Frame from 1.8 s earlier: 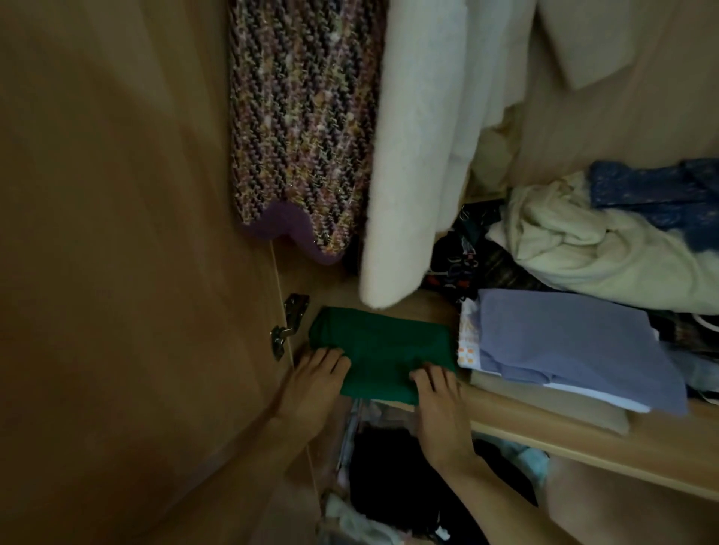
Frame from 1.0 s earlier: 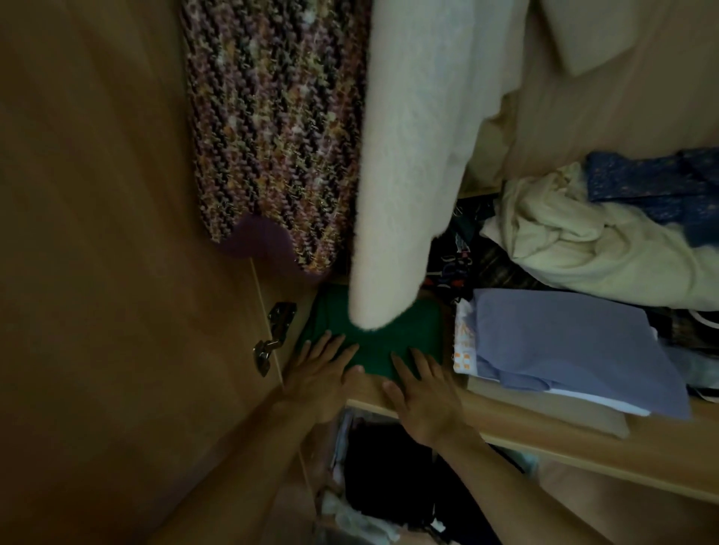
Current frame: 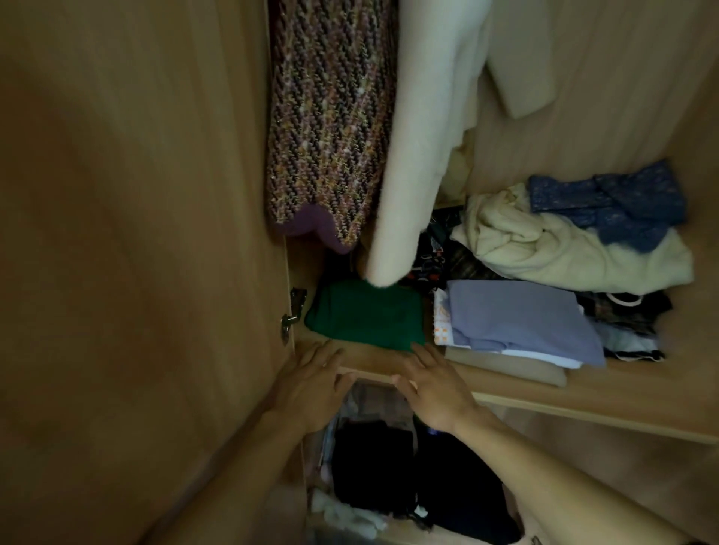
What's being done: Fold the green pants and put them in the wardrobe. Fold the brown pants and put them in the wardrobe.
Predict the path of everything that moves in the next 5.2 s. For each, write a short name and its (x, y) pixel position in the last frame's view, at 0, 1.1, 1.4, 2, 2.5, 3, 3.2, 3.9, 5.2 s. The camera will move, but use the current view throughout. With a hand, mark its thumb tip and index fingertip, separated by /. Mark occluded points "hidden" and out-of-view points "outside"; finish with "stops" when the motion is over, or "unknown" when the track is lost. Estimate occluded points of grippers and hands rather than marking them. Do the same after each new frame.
left hand: (353, 371)/(343, 344) outside outside unknown
right hand: (398, 372)/(400, 352) outside outside unknown

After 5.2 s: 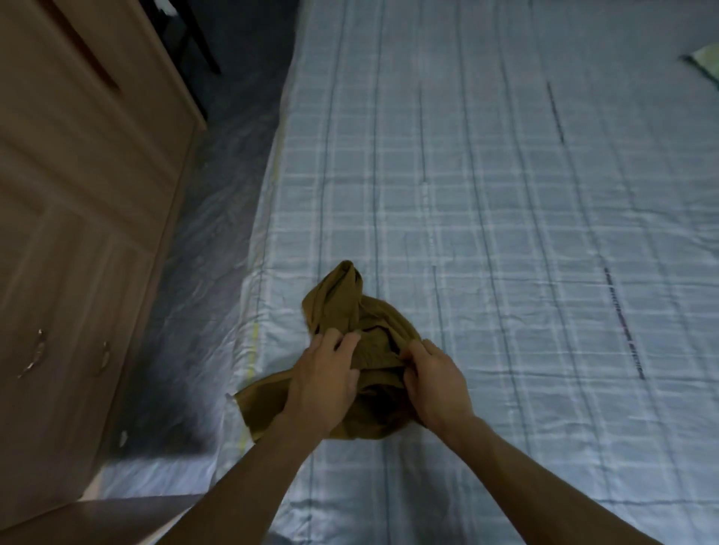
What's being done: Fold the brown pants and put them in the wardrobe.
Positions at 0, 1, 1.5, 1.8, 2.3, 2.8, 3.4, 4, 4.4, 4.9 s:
brown pants: (365, 357) outside outside hidden outside outside outside (676, 481) outside outside
right hand: (411, 369)/(403, 362) outside unknown

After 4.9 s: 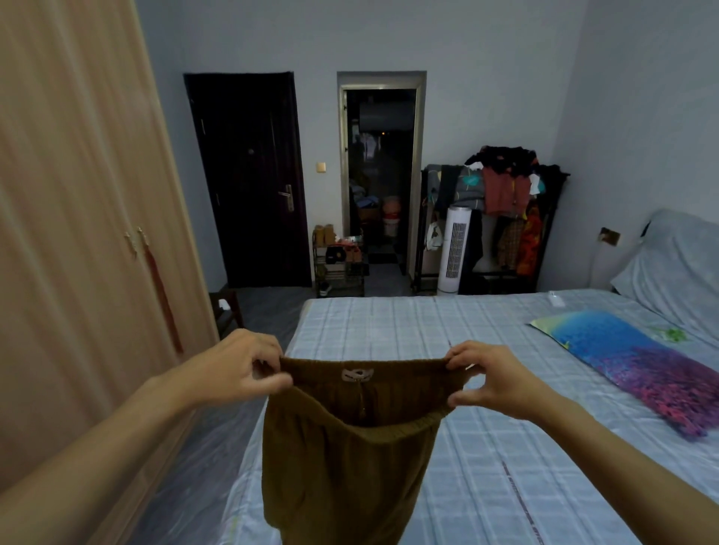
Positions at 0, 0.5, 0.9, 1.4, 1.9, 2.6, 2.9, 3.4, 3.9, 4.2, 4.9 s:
brown pants: (351, 455) (348, 443) (348, 439) (344, 440) (363, 365) (376, 352) (374, 383) (360, 393) (363, 394) (367, 409) (367, 400)
left hand: (291, 379)/(277, 389) (256, 375)/(254, 369) (245, 370)/(264, 373) (272, 372)/(250, 369) (272, 275)/(277, 272) (289, 262)/(282, 259) (281, 287)/(295, 287) (257, 276)/(268, 281) (273, 299)/(253, 311) (262, 310)/(267, 308) (284, 308)/(268, 304)
right hand: (448, 402)/(443, 370) (458, 371)/(462, 371) (464, 363)/(453, 361) (455, 385)/(460, 377) (462, 279)/(466, 276) (482, 256)/(493, 258) (471, 274)/(461, 271) (460, 341)/(463, 333) (460, 312)/(463, 314) (466, 318)/(458, 321) (470, 308)/(478, 303)

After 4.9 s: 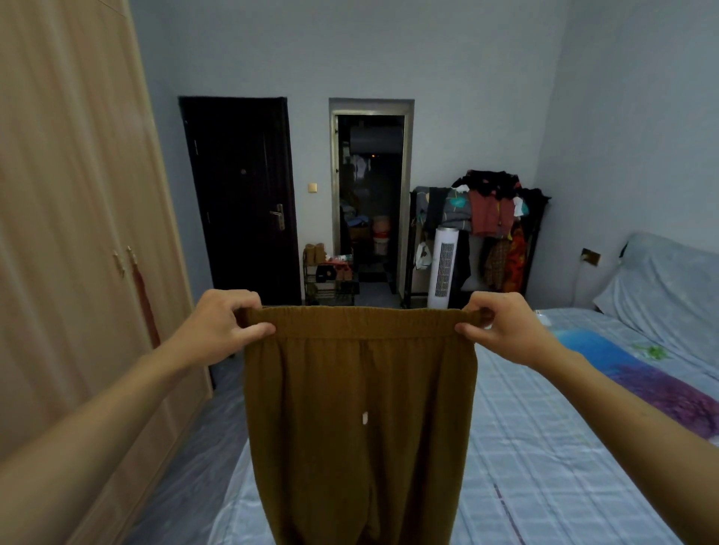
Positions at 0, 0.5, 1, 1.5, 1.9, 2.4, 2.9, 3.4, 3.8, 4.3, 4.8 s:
brown pants: (359, 421) (358, 424) (362, 412) (388, 398) (396, 394) (368, 311) (356, 319) (370, 299) (376, 306) outside outside
left hand: (277, 330)/(262, 326) (271, 349)/(271, 348) (360, 317)/(355, 314) (364, 319)/(371, 320) (356, 368)/(347, 357) (340, 200)/(332, 161) (316, 242)/(317, 228) (336, 255)/(337, 235) (342, 222)/(339, 198) (344, 516)/(343, 491) outside
right hand: (458, 329)/(466, 324) (455, 335)/(452, 336) (388, 317)/(393, 320) (386, 339)/(393, 332) (411, 316)/(409, 304) (419, 220)/(418, 199) (415, 246)/(404, 237) (402, 254)/(401, 245) (437, 213)/(440, 195) (473, 498)/(466, 464) outside

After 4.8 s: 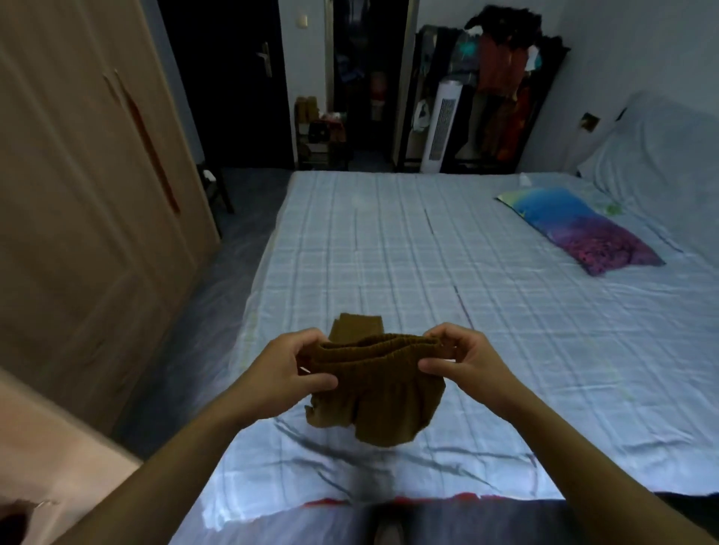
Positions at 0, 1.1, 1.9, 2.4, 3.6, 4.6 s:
brown pants: (376, 384) (359, 352) (357, 354) (357, 362) (354, 384) (353, 367)
left hand: (334, 380)/(333, 362) (333, 314)/(333, 306) (340, 312)/(330, 303) (353, 345)/(348, 328) (338, 406)/(335, 387) (318, 408)/(321, 407)
right hand: (420, 367)/(422, 350) (387, 318)/(388, 311) (377, 317)/(388, 308) (362, 346)/(367, 329) (359, 404)/(365, 383) (383, 415)/(374, 408)

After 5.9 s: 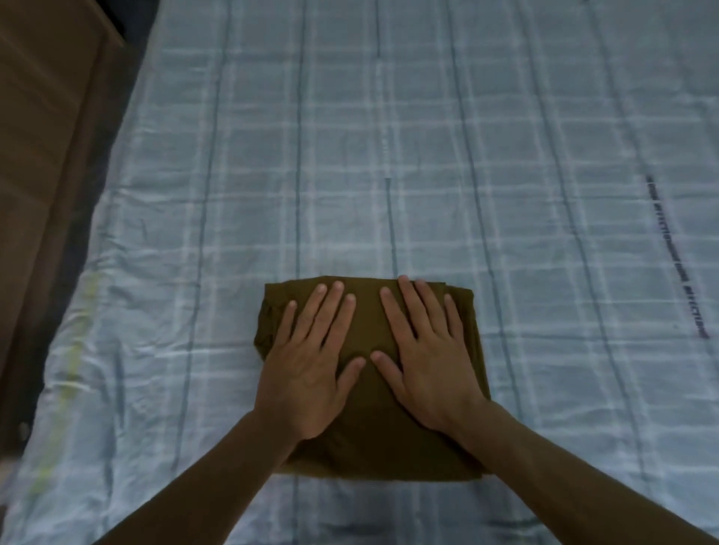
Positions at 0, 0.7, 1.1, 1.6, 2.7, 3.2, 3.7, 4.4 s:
left hand: (360, 353)/(344, 299) (339, 494)/(337, 429) (294, 446)/(317, 431) unknown
right hand: (375, 349)/(391, 291) (405, 498)/(407, 409) (444, 435)/(434, 419) unknown

